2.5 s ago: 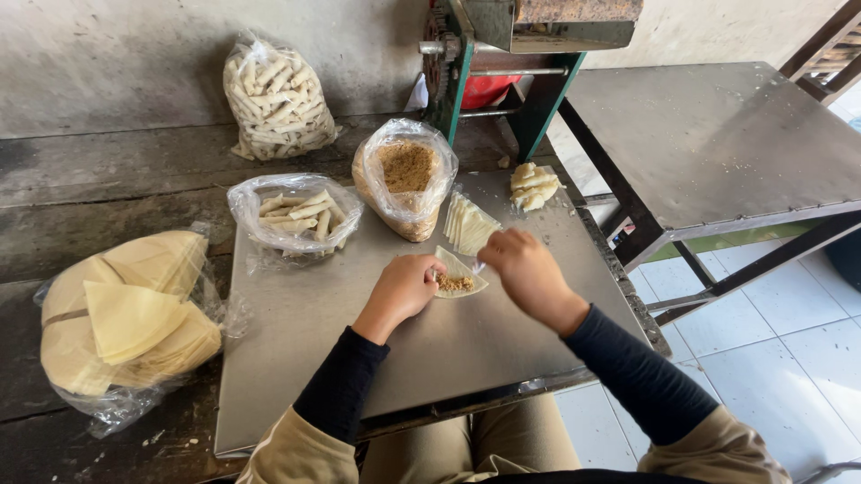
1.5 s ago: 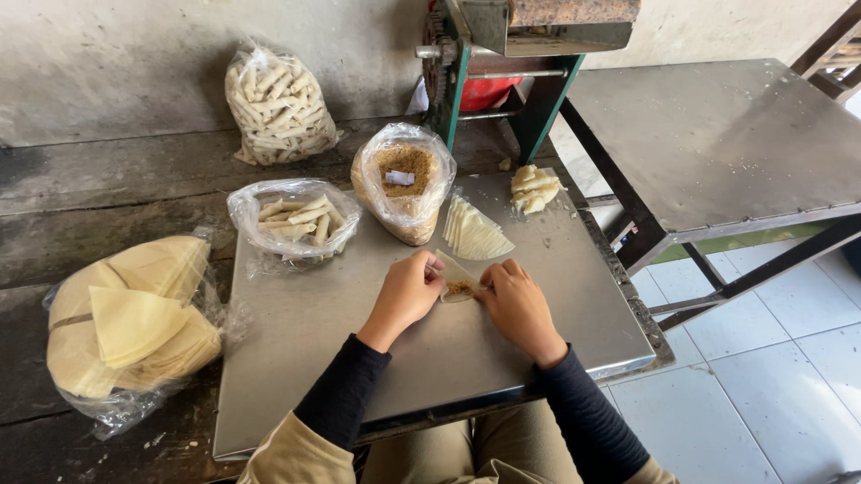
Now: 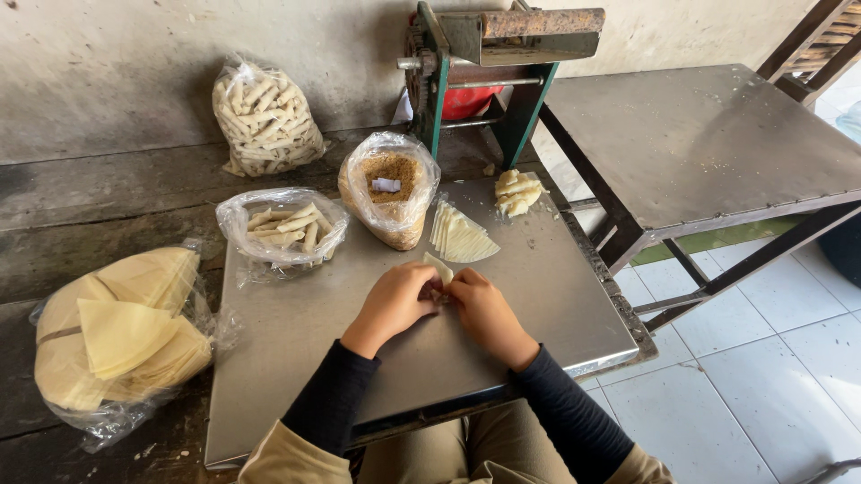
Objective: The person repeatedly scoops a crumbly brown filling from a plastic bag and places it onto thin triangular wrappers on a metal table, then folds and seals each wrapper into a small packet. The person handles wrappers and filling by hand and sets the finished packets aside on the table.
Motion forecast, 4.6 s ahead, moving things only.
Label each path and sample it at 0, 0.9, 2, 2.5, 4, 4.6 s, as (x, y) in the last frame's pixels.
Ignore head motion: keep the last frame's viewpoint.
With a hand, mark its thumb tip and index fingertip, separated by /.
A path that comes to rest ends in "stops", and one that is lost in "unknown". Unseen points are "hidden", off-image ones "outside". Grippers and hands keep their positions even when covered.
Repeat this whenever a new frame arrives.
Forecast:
thin triangular pastry wrapper: (439, 274) (438, 284) (433, 274) (436, 271) (427, 256) (315, 193)
left hand: (436, 301)/(434, 287) (434, 285)/(427, 282) (432, 277)/(423, 282) (431, 275)/(425, 272) (428, 270)/(424, 262) (315, 206)/(302, 210)
right hand: (454, 298)/(442, 290) (441, 280)/(444, 273) (447, 279)/(446, 275) (449, 274)/(447, 267) (432, 247)/(435, 245) (452, 260)/(455, 253)

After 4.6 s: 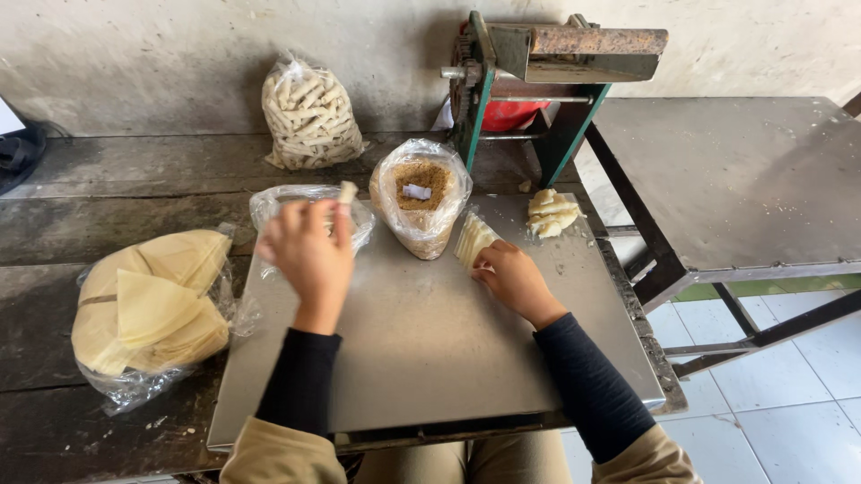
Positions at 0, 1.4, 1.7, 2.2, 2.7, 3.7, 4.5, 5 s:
small white plastic scoop: (417, 192) (417, 192) (408, 198) hidden hidden (464, 246) hidden hidden
thin triangular pastry wrapper: (476, 242) (457, 288) (453, 291) (454, 291) (453, 290) (455, 293) (445, 291) (452, 294)
left hand: (343, 209)/(331, 212) (442, 285)/(435, 262) (436, 280)/(430, 262) (433, 285)/(430, 265) (434, 285)/(428, 267) (429, 295)/(429, 277) (434, 297)/(431, 277) (432, 292)/(437, 283)
right hand: (475, 275)/(479, 268) (429, 181)/(427, 174) (420, 198)/(418, 189) (415, 175)/(415, 177) (413, 180)/(411, 181) (467, 243)/(462, 240) (461, 307)/(459, 299) (482, 292)/(467, 282)

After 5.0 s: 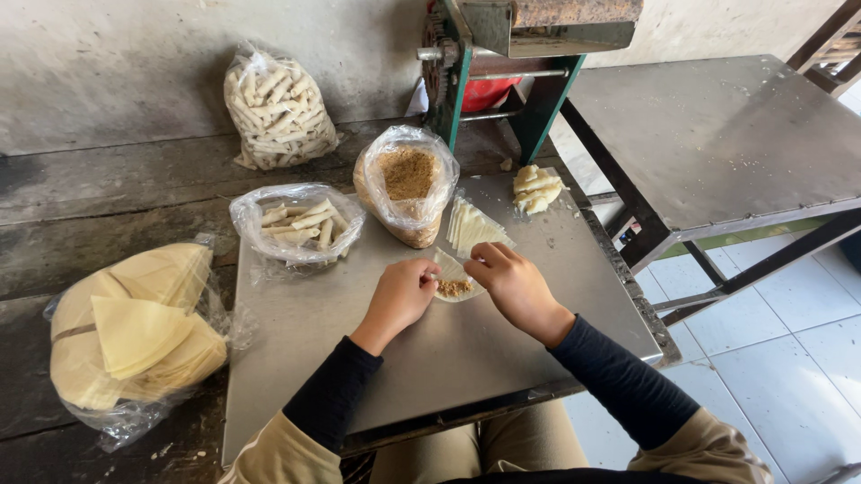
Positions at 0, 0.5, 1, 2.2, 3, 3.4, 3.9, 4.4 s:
left hand: (433, 280)/(436, 271) (438, 281)/(439, 282) (440, 283)/(434, 265) (454, 287)/(439, 282) (443, 279)/(433, 278) (448, 282)/(439, 276) (444, 268)/(440, 268) (444, 270)/(436, 269)
right hand: (487, 275)/(471, 267) (418, 169)/(414, 150) (478, 287)/(486, 279) (462, 281)/(454, 278) (453, 275)/(455, 272) (461, 279)/(461, 271) (459, 269)/(461, 264) (459, 266)/(462, 259)

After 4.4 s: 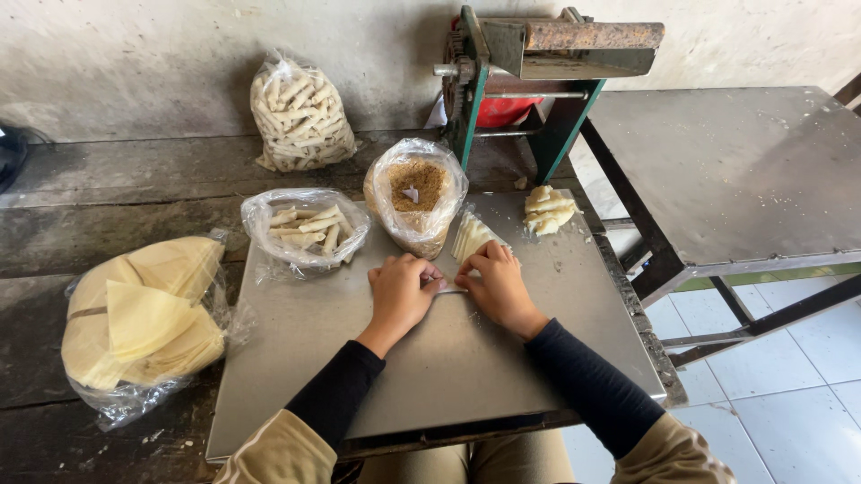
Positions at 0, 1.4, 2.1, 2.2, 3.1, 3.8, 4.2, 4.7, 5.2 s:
thin triangular pastry wrapper: (451, 285) (439, 250) hidden hidden hidden hidden hidden hidden hidden
thin triangular pastry wrapper: hidden hidden (487, 248) (489, 247) (468, 244) (447, 279) (442, 302) stops
left hand: (444, 284)/(437, 283) (438, 257)/(427, 252) (448, 274)/(444, 266) (462, 281)/(457, 271) (460, 253)/(469, 269) (431, 274)/(430, 256) (418, 289)/(422, 262) (415, 280)/(414, 260) (425, 311)/(408, 302)
right hand: (460, 281)/(463, 275) (474, 280)/(477, 271) (511, 255)/(518, 252) (522, 259)/(533, 257) (488, 236)/(487, 227) (472, 267)/(467, 260) (477, 286)/(470, 286) (405, 193)/(415, 179) (398, 184)/(402, 178)

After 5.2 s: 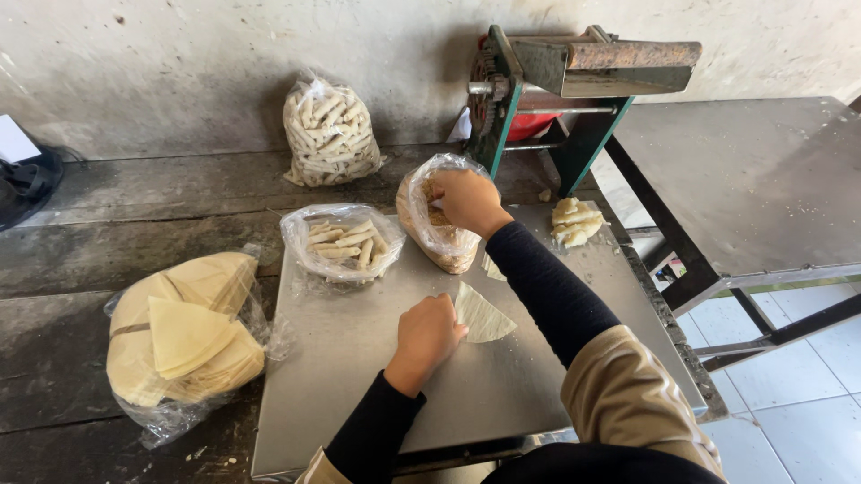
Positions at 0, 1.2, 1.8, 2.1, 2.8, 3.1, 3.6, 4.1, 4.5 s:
small white plastic scoop: (436, 202) (434, 205) (484, 217) (489, 304) (484, 257) (481, 237) (477, 201) (447, 204) (447, 204)
left hand: (465, 329)/(448, 320) (465, 321)/(454, 301) (456, 324)/(453, 306) (458, 329)/(456, 306) (455, 317)/(456, 303) (455, 315)/(462, 312) (452, 317)/(460, 322) (458, 327)/(457, 314) (468, 320)/(461, 314)
right hand: (436, 203)/(440, 197) (445, 195)/(438, 196) (493, 217)/(492, 211) (505, 305)/(498, 299) (497, 338)/(493, 334) (508, 338)/(501, 330) (484, 215)/(494, 198) (510, 333)/(517, 324) (507, 327)/(510, 319)

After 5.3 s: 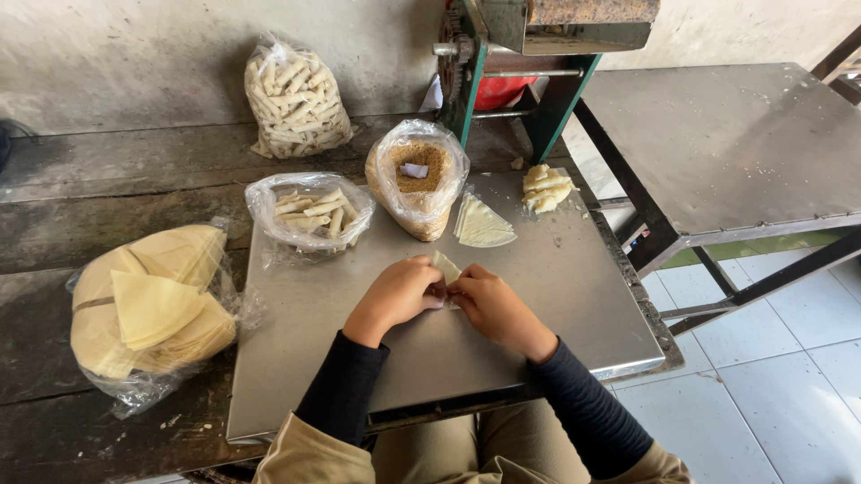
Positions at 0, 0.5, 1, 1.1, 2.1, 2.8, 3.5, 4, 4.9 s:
left hand: (439, 306)/(436, 295) (443, 299)/(435, 286) (436, 285)/(432, 279) (437, 288)/(432, 281) (450, 290)/(433, 285) (442, 280)/(433, 277) (436, 269)/(434, 268) (439, 270)/(432, 262) (444, 265)/(435, 260)
right hand: (456, 298)/(450, 295) (448, 295)/(447, 292) (448, 290)/(454, 280) (449, 291)/(453, 278) (452, 285)/(454, 278) (456, 275)/(458, 268) (458, 269)/(456, 263) (457, 265)/(456, 258) (487, 241)/(477, 221)

